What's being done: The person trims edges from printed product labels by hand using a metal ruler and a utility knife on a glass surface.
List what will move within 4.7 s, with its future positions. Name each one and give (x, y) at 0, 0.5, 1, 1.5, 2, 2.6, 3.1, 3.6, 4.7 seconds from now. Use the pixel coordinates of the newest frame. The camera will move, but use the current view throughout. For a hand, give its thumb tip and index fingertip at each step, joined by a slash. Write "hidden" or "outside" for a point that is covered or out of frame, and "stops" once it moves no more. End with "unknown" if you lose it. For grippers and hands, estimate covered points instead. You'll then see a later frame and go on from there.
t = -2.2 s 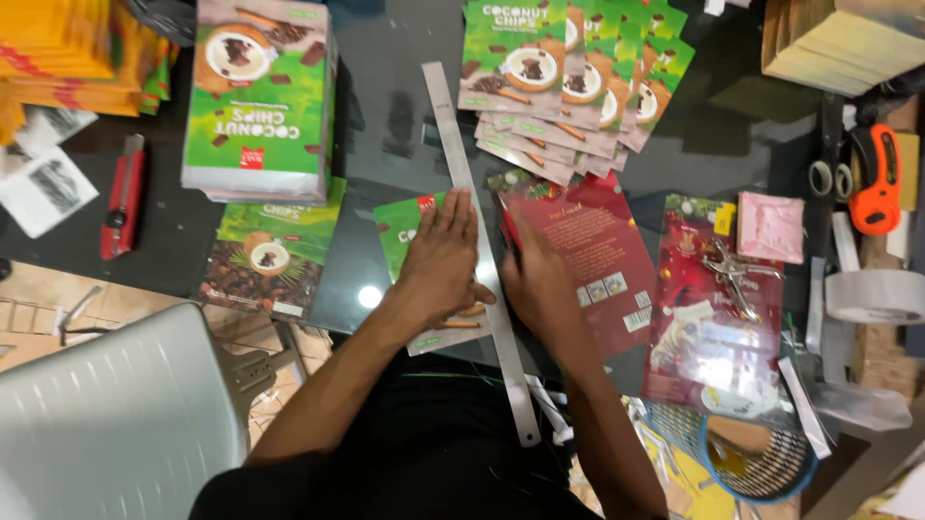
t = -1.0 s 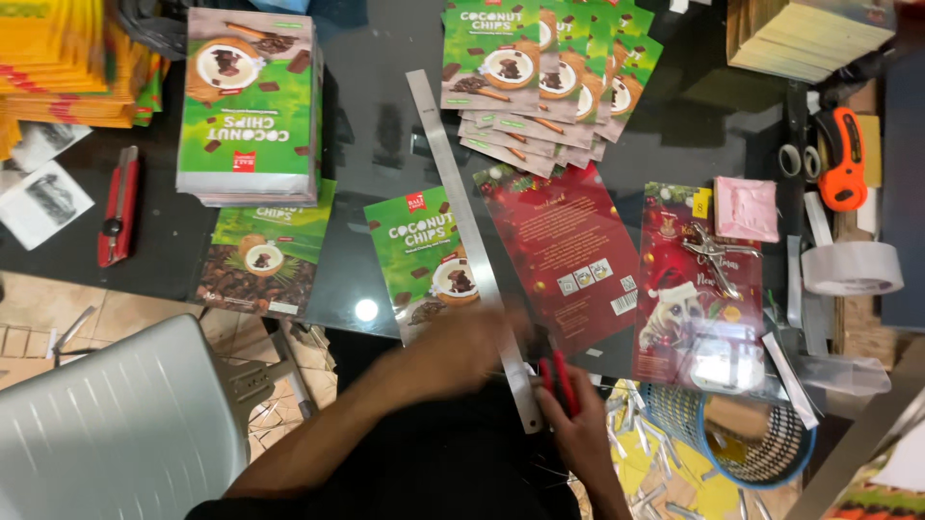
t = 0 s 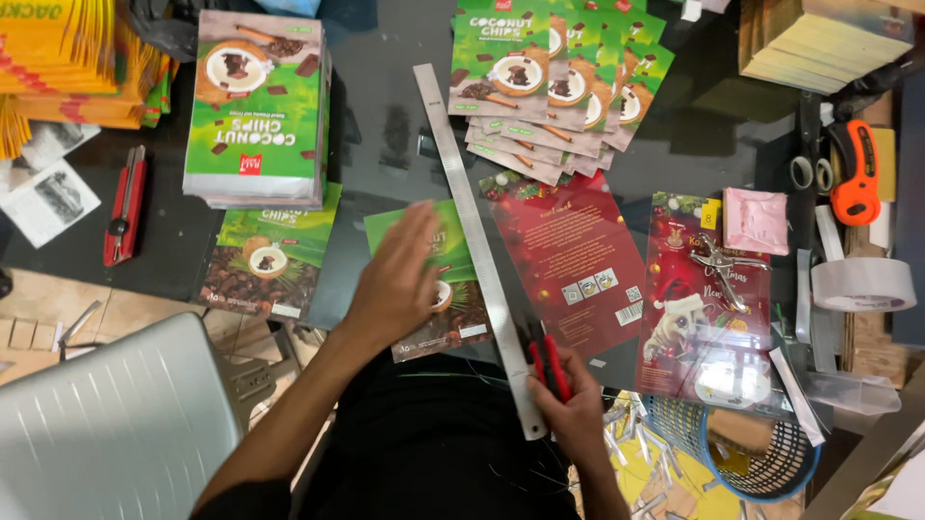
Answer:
red utility knife: (548, 364) (532, 370) (532, 370) (542, 328) (479, 218) (588, 422) (551, 361) (544, 358) (650, 395)
green coconut chips label: (428, 280) (423, 262) (423, 261) (423, 260) (425, 266) (424, 261) (390, 250) (410, 295) (557, 31)
left hand: (439, 267)/(437, 214) (481, 279)/(468, 200) (484, 286)/(466, 197) (484, 302)/(464, 194) (477, 296)/(466, 202) (488, 296)/(493, 231) (428, 300)/(443, 258) (455, 365)/(440, 340) (362, 203)/(315, 111)
right hand: (527, 383)/(536, 357) (511, 383)/(527, 351) (511, 383)/(527, 350) (532, 341)/(546, 310) (481, 240)/(474, 186) (574, 434)/(584, 397) (530, 377)/(540, 355) (523, 372)/(533, 349) (622, 391)/(628, 381)

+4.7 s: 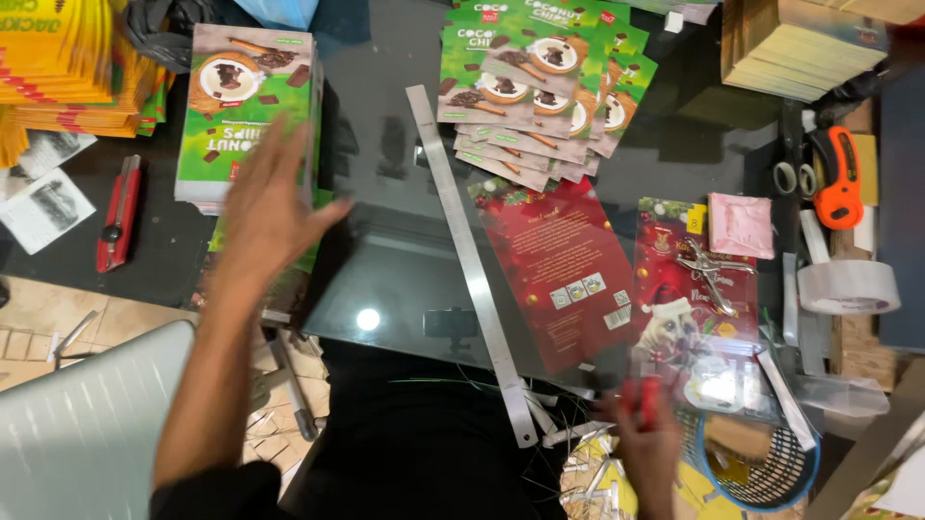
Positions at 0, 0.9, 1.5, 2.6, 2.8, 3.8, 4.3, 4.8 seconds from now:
long metal ruler: (471, 266) (470, 277) (464, 263) (469, 265) (469, 263) (467, 265) (466, 271) (453, 255)
red utility knife: (640, 400) (549, 388) (543, 381) (480, 229) (477, 245) (534, 378) (523, 380) (510, 374)
green coconut chips label: (246, 113) (386, 289) (407, 273) (403, 272) (402, 275) (382, 269) (412, 275) (412, 269)
left hand: (354, 207)/(309, 118) (452, 305)/(434, 233) (474, 303)/(460, 230) (478, 304)/(464, 235) (471, 288)/(467, 235) (381, 295)/(430, 248) (444, 262)/(452, 214) (459, 276)/(453, 209)
right hand: (612, 396)/(619, 386) (515, 398)/(525, 386) (512, 387)/(523, 367) (486, 259)/(474, 210) (475, 271)/(472, 216) (512, 390)/(524, 360) (506, 397)/(518, 369) (489, 385)/(504, 353)

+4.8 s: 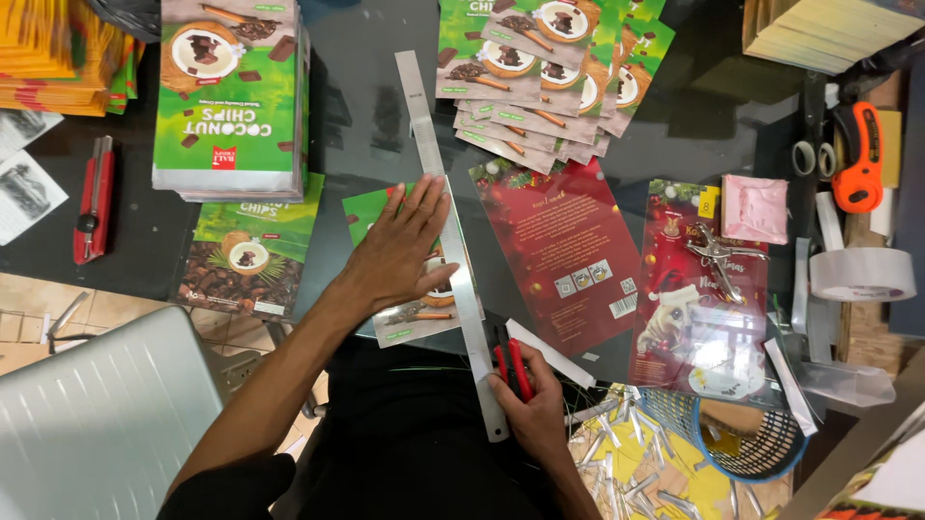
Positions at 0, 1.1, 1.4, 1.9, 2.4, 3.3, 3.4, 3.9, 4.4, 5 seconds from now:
red utility knife: (512, 365) (532, 301) (462, 209) (504, 367) (594, 399) (525, 366) (526, 365) (528, 363) (504, 274) (489, 298)
green coconut chips label: (409, 263) (399, 260) (404, 260) (408, 262) (411, 267) (386, 268) stops
wide white offcut strip: (551, 354) (551, 354) (551, 354) (551, 354) (541, 399) hidden hidden hidden (537, 391) (537, 391)
left hand: (459, 267)/(451, 196) (470, 297)/(444, 196) (469, 297)/(446, 198) (472, 290)/(450, 192) (512, 424)/(540, 437) (452, 265)/(456, 220) (450, 265)/(456, 219) (473, 286)/(455, 210) (478, 292)/(455, 215) (471, 291)/(457, 217)
right hand: (490, 378)/(506, 344) (515, 323)/(535, 283) (462, 231)/(458, 176) (506, 395)/(499, 342) (572, 411)/(589, 389) (499, 375)/(513, 356) (501, 374)/(514, 356) (502, 373)/(515, 350) (502, 294)/(508, 243) (494, 332)/(490, 272)

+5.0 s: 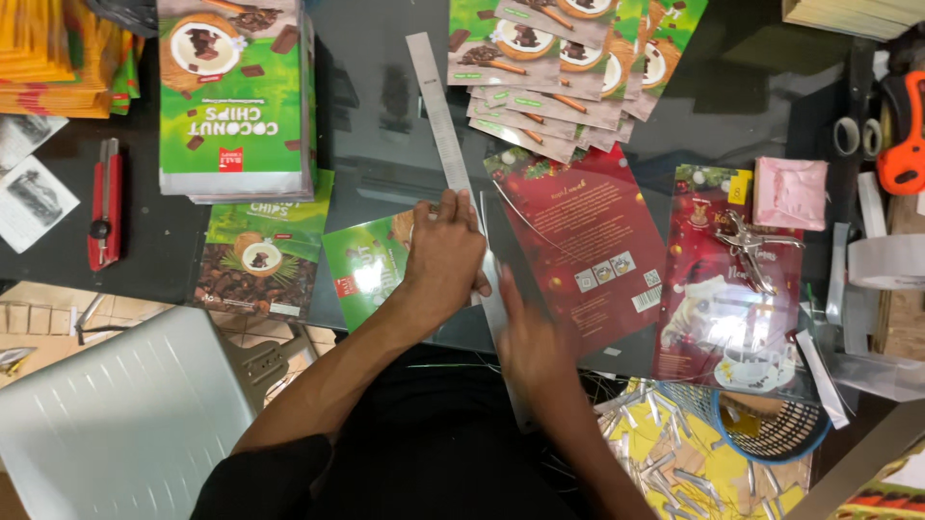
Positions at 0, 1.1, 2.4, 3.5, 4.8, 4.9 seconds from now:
long metal ruler: (471, 234) (485, 262) (480, 263) (480, 245) (480, 244) (487, 250)
red utility knife: (506, 296) (552, 361) (546, 363) (575, 313) (539, 413) (578, 436)
green coconut chips label: (402, 264) (406, 347) (428, 267) (427, 259) stops
left hand: (487, 288)/(471, 213) (431, 349)/(432, 239) (487, 278)/(471, 196) (494, 301)/(473, 197) (491, 293)/(475, 190) (496, 291)/(477, 193)
right hand: (511, 331)/(506, 270) (533, 377)/(542, 353) (525, 378)/(535, 352) (562, 331)/(571, 300) (541, 454)/(537, 398) (567, 460)/(562, 411)

